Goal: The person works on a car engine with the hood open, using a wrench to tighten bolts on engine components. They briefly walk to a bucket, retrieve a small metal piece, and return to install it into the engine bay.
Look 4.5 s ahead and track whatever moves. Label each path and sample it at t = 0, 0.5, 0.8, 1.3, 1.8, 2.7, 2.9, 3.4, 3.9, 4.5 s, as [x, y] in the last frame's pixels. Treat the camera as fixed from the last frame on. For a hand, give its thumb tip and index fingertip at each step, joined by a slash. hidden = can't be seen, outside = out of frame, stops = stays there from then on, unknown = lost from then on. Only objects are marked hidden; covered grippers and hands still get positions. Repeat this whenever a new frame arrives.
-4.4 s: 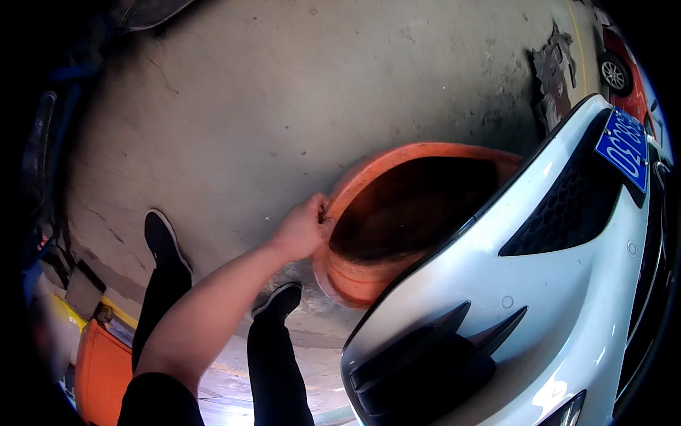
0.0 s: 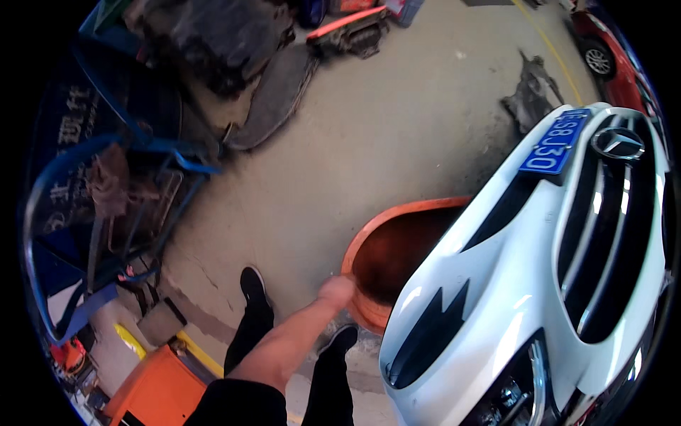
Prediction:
left hand: [342, 287]/[343, 284] [163, 331]/[163, 324] [125, 375]/[128, 370] unknown
right hand: outside/[563, 423] [518, 414]/[569, 404] [518, 409]/[573, 401] unknown

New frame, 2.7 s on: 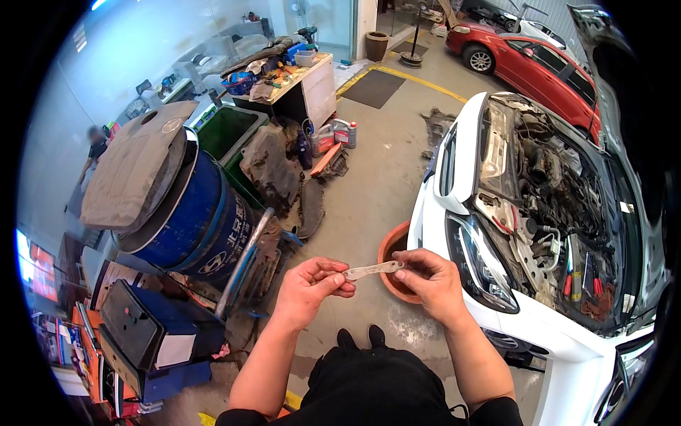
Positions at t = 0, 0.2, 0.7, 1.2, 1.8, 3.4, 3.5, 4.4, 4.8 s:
small flat metal bracket: [372, 269] [372, 269] [353, 273] [331, 294] [363, 289] [538, 220] [536, 221] hidden hidden
left hand: [340, 274]/[343, 267] [337, 276]/[341, 268] [322, 281]/[326, 275] [313, 302]/[311, 298] [355, 285]/[350, 282] [532, 215]/[535, 219] [530, 214]/[532, 219] [514, 222]/[511, 224] [511, 225]/[509, 226]
right hand: [398, 274]/[397, 258] [397, 273]/[397, 257] [378, 274]/[378, 261] [348, 296]/[346, 285] [374, 301]/[377, 287] [541, 239]/[545, 236] [542, 245]/[545, 241] [542, 232]/[540, 235] [520, 234]/[516, 240]

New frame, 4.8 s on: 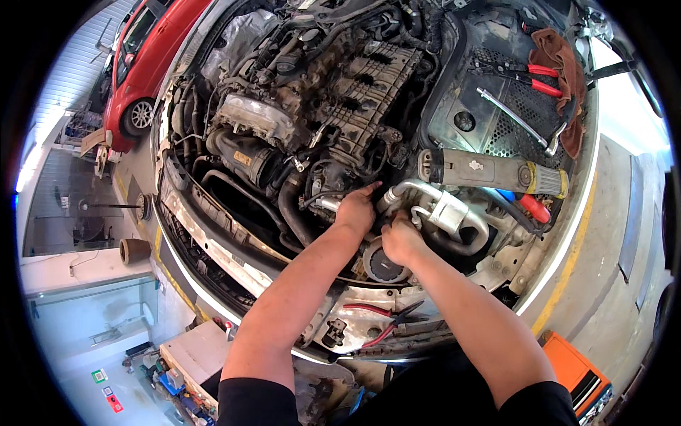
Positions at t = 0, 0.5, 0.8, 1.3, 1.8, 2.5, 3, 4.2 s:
left hand: [360, 220]/[359, 215] [369, 208]/[368, 209] [383, 207]/[381, 208] [392, 206]/[392, 205] [382, 207]/[383, 209] [379, 206]/[381, 205] [380, 225]/[383, 219] [322, 239]/[328, 226]
right hand: [385, 235]/[391, 235] [392, 217]/[397, 213] [412, 211]/[414, 210] [405, 206]/[413, 202] [390, 188]/[399, 185] [392, 194]/[398, 193] [400, 209]/[405, 210] [384, 206]/[379, 207]

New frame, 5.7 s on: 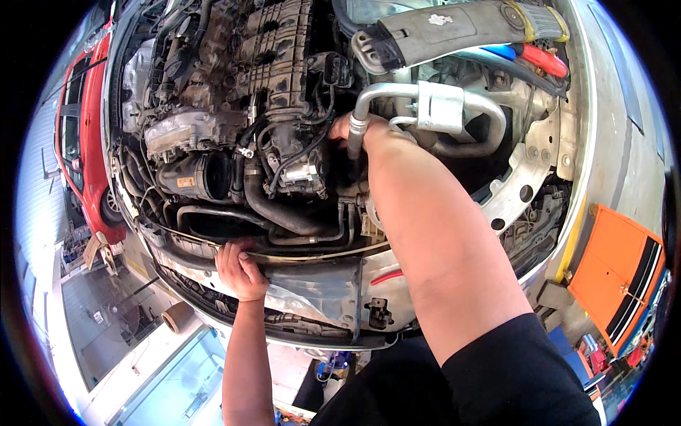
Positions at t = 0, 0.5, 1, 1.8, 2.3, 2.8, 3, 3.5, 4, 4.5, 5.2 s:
right hand: [333, 131]/[328, 133] [344, 145]/[335, 144] [345, 138]/[339, 138] [343, 140]/[337, 142] [341, 140]/[336, 143] [341, 142]/[334, 146] [338, 139]/[331, 143] [334, 136]/[329, 140] [333, 132]/[329, 136] [332, 123]/[328, 130] [327, 121]/[324, 127]

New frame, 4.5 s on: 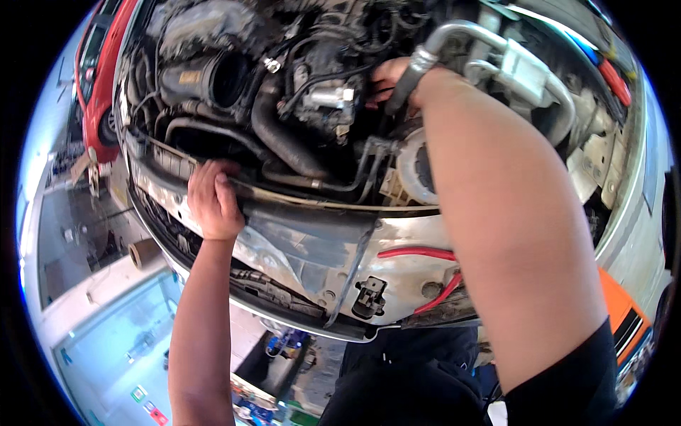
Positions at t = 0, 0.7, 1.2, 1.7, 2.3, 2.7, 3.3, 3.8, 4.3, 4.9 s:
left hand: [222, 172]/[230, 171] [214, 172]/[226, 166] [224, 177]/[232, 177] [237, 185]/[235, 184] [237, 161]/[234, 152] unknown
right hand: [369, 76]/[360, 83] [367, 68]/[360, 76] [363, 81]/[360, 90] [380, 99]/[372, 109] unknown

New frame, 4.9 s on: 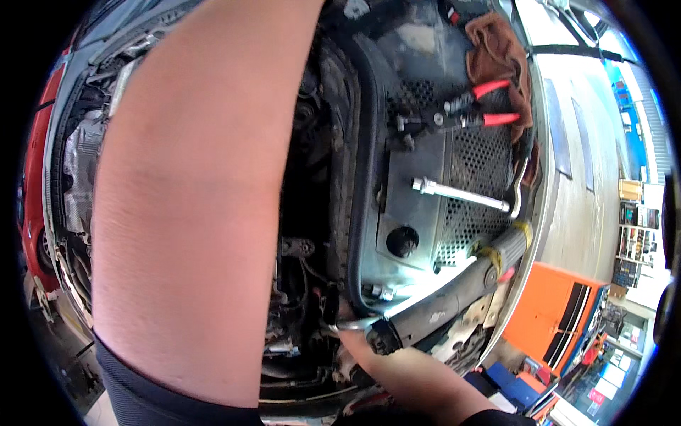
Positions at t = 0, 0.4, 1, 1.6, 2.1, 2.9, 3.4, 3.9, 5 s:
small dark bolts: hidden hidden hidden [298, 375] hidden hidden [229, 399] hidden hidden
left hand: outside outside outside [301, 369]/[299, 361] [314, 296]/[309, 286] [322, 277]/[318, 274] [236, 385]/[225, 382] [225, 387]/[220, 382] [231, 392]/[224, 381]

